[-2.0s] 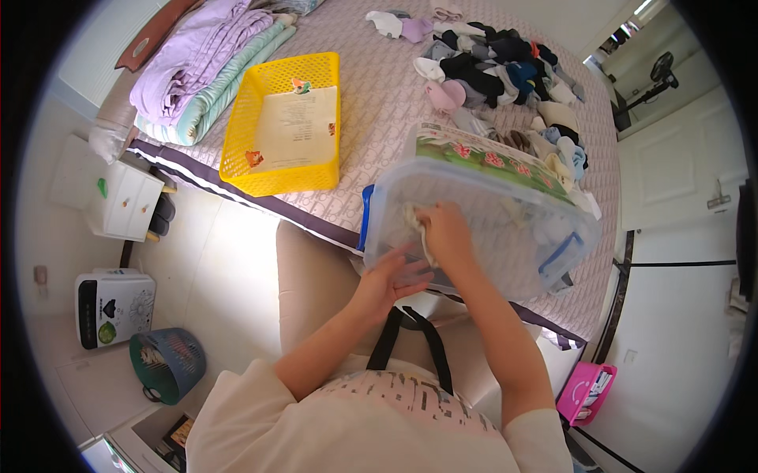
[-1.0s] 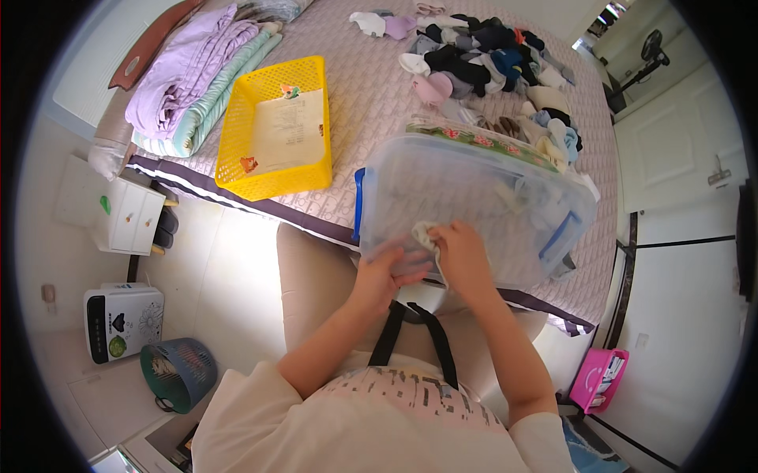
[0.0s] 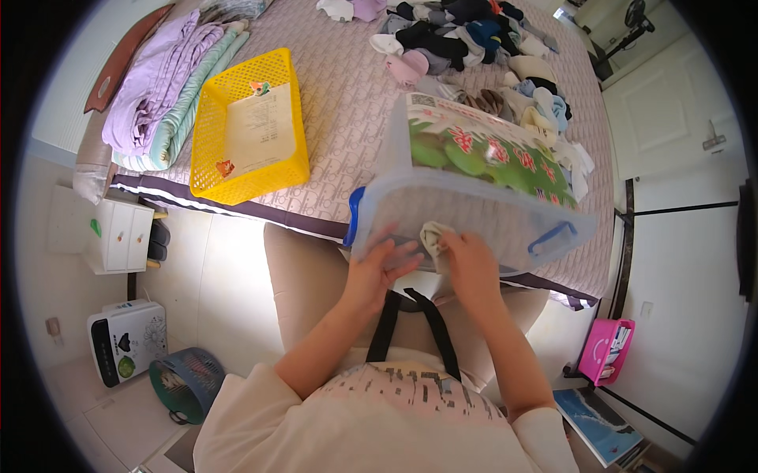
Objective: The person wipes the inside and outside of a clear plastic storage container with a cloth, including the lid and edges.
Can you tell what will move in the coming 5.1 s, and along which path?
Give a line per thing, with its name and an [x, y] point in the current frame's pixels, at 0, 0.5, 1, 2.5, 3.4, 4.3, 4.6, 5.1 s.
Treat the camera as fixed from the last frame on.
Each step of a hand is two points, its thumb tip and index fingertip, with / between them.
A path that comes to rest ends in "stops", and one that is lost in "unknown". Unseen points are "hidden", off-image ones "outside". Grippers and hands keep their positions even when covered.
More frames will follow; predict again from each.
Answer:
clear plastic storage container with blue latches: [471, 192] [467, 187] [471, 183] [471, 194] [489, 197] [471, 152] [475, 157] [495, 154]
small off-white wiping cloth: [434, 240] [446, 228] [465, 193] [482, 221] [494, 226] [393, 228] [404, 226] [466, 252]
left hand: [390, 242]/[395, 226] [386, 233]/[393, 221] [391, 229]/[394, 213] [430, 234]/[443, 223] [459, 242]/[453, 223] [398, 190]/[387, 163] [400, 194]/[387, 163] [431, 201]/[401, 172]
right hand: [448, 252]/[444, 243] [463, 241]/[457, 232] [477, 191]/[472, 186] [487, 225]/[487, 222] [504, 223]/[499, 218] [405, 227]/[396, 207] [409, 224]/[398, 210] [474, 274]/[470, 250]

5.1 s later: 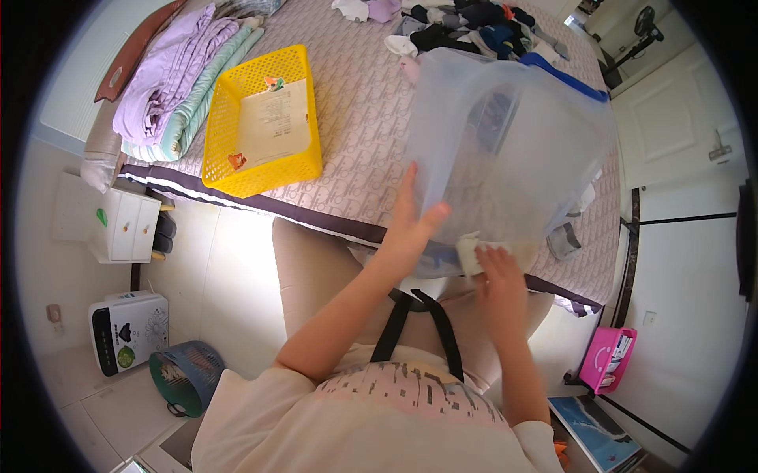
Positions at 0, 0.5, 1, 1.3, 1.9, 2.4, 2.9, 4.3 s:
clear plastic storage container with blue latches: [503, 156] [487, 149] [482, 133] [482, 133] [510, 163] [507, 156] [506, 153] [520, 182]
small off-white wiping cloth: [473, 253] [478, 241] [429, 226] [421, 220] [421, 225] [428, 218] [436, 194] [472, 220]
left hand: [440, 201]/[411, 172] [413, 166]/[411, 171] [399, 212]/[415, 206] [381, 204]/[408, 195] [391, 223]/[422, 221] [411, 243]/[442, 242] [436, 237]/[445, 231] [441, 260]/[442, 233]
right hand: [480, 275]/[477, 251] [481, 266]/[490, 235] [443, 250]/[439, 219] [417, 244]/[425, 221] [434, 240]/[432, 224] [432, 235]/[432, 230] [444, 197]/[444, 198] [484, 233]/[477, 230]

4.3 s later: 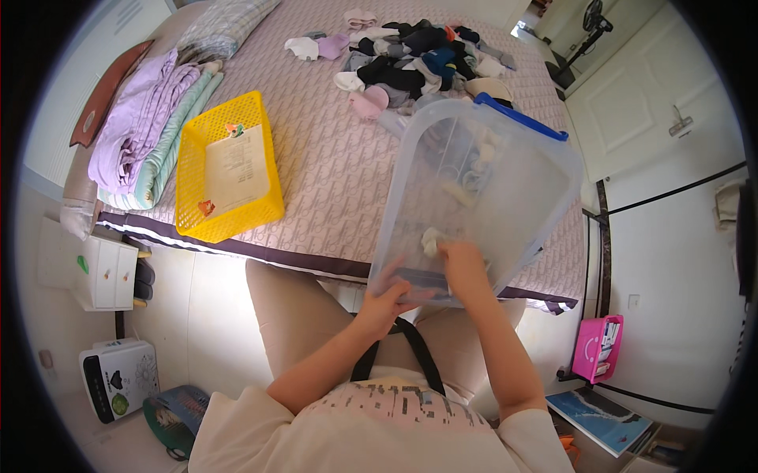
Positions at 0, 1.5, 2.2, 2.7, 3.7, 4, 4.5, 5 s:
clear plastic storage container with blue latches: [474, 199] [404, 189] [406, 196] [410, 192] [400, 198] [394, 196] [410, 191] [418, 202]
small off-white wiping cloth: [432, 241] [409, 231] [409, 245] [447, 227] [381, 250] [394, 246] [448, 244] [353, 240]
left hand: [407, 283]/[405, 258] [314, 199]/[297, 174] [328, 215]/[314, 179] [318, 206]/[313, 177] [299, 168]/[298, 181] [289, 160]/[293, 176] [324, 230]/[316, 210] [350, 270]/[329, 231]
right hand: [445, 252]/[439, 250] [427, 237]/[418, 231] [414, 256]/[415, 247] [453, 234]/[455, 227] [360, 280]/[370, 248] [404, 263]/[400, 242] [455, 257]/[451, 243] [355, 265]/[358, 255]

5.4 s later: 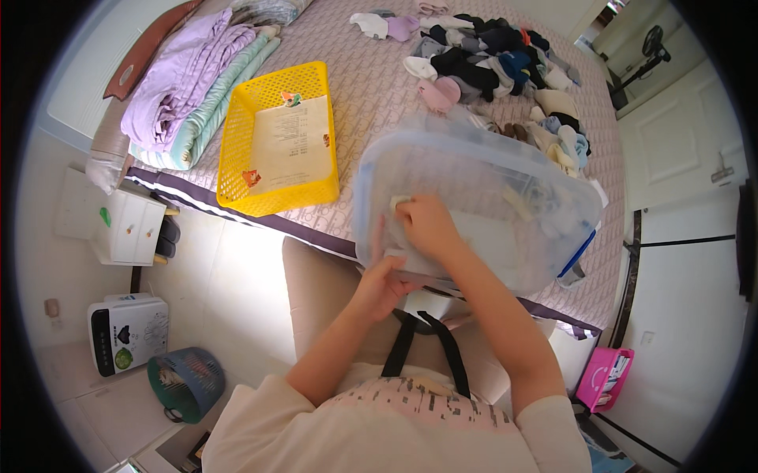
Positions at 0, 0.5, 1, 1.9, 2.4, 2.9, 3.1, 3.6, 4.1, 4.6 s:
clear plastic storage container with blue latches: [476, 207] [482, 204] [489, 210] [486, 214] [485, 216] stops
small off-white wiping cloth: [399, 205] [411, 204] [432, 214] [436, 238] [454, 215] [463, 241] [465, 216] [476, 241] [471, 247] [489, 227]
left hand: [397, 250]/[383, 220] [399, 235]/[398, 219] [410, 246]/[403, 223] [409, 257]/[398, 228] [411, 259]/[402, 227] [410, 258]/[402, 230] [412, 253]/[410, 231] [411, 259]/[407, 235] [458, 263]/[472, 262] [458, 274]/[468, 274]
right hand: [403, 213]/[403, 213] [419, 210]/[416, 207] [442, 223]/[438, 220] [446, 249]/[440, 246] [462, 224]/[458, 219] [470, 257]/[464, 249] [470, 232]/[468, 225] [480, 249]/[476, 246] [477, 259]/[471, 254] [492, 240]/[488, 234]

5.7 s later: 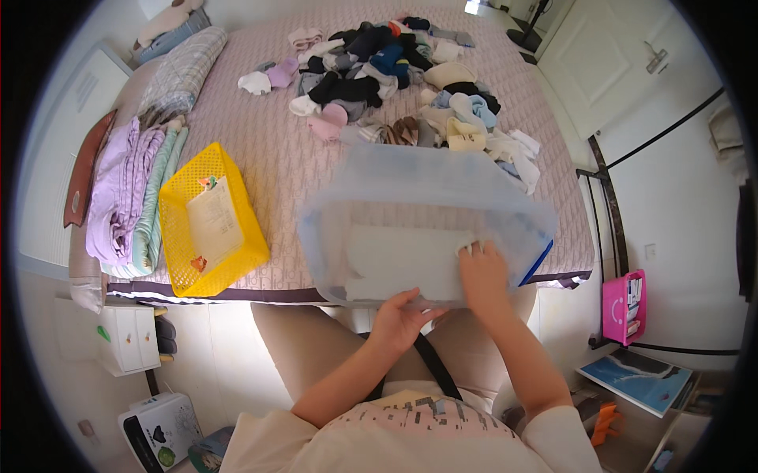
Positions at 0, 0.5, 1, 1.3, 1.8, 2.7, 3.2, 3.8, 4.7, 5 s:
clear plastic storage container with blue latches: [424, 227] [425, 232] [403, 231] [441, 230] [428, 224] [388, 221] [367, 212] [388, 243] [395, 242] [400, 245]
small off-white wiping cloth: [468, 247] [483, 292] [477, 279] [452, 291] [469, 273] [407, 232] [347, 200] [378, 207] [456, 261] [435, 283]
left hand: [414, 287]/[424, 281] [412, 288]/[425, 285] [370, 273]/[406, 265] [395, 282]/[425, 278] [400, 278]/[428, 279] [394, 302]/[415, 298] [290, 203]/[270, 173] [322, 246]/[308, 207] [312, 265]/[290, 230] [314, 266]/[292, 231]
right hand: [466, 263]/[465, 252] [472, 315]/[473, 303] [482, 302]/[482, 290] [453, 308]/[451, 301] [479, 287]/[470, 282] [439, 237]/[423, 229] [374, 207]/[356, 204] [396, 223]/[385, 213] [471, 246]/[468, 227] [457, 275]/[452, 264]

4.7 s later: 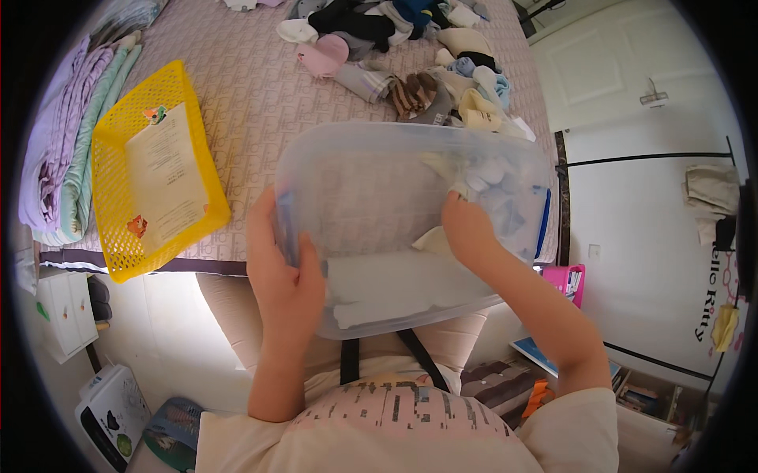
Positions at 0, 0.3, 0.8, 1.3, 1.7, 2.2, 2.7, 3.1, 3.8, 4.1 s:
clear plastic storage container with blue latches: [412, 225] [416, 228] [411, 230] [410, 224] [412, 219] [418, 220] [421, 219] [424, 224] [419, 210] [419, 214]
small off-white wiping cloth: [437, 236] [414, 257] [316, 264] [330, 206] [326, 236] [345, 212] [338, 172] [338, 167] [366, 178] [372, 201]
left hand: [298, 240]/[273, 191] [302, 241]/[277, 192] [296, 240]/[271, 195] [288, 238]/[269, 190] [291, 229]/[275, 181] [295, 224]/[280, 178] [307, 227]/[287, 175] [304, 228]/[285, 179] [299, 205]/[287, 155] [300, 207]/[286, 154]
right hand: [455, 224]/[455, 203] [439, 253]/[434, 240] [320, 260]/[319, 253] [326, 200]/[319, 188] [340, 261]/[338, 258] [346, 207]/[333, 197] [356, 190]/[344, 179] [352, 195]/[340, 184] [384, 204]/[370, 187] [390, 208]/[374, 195]

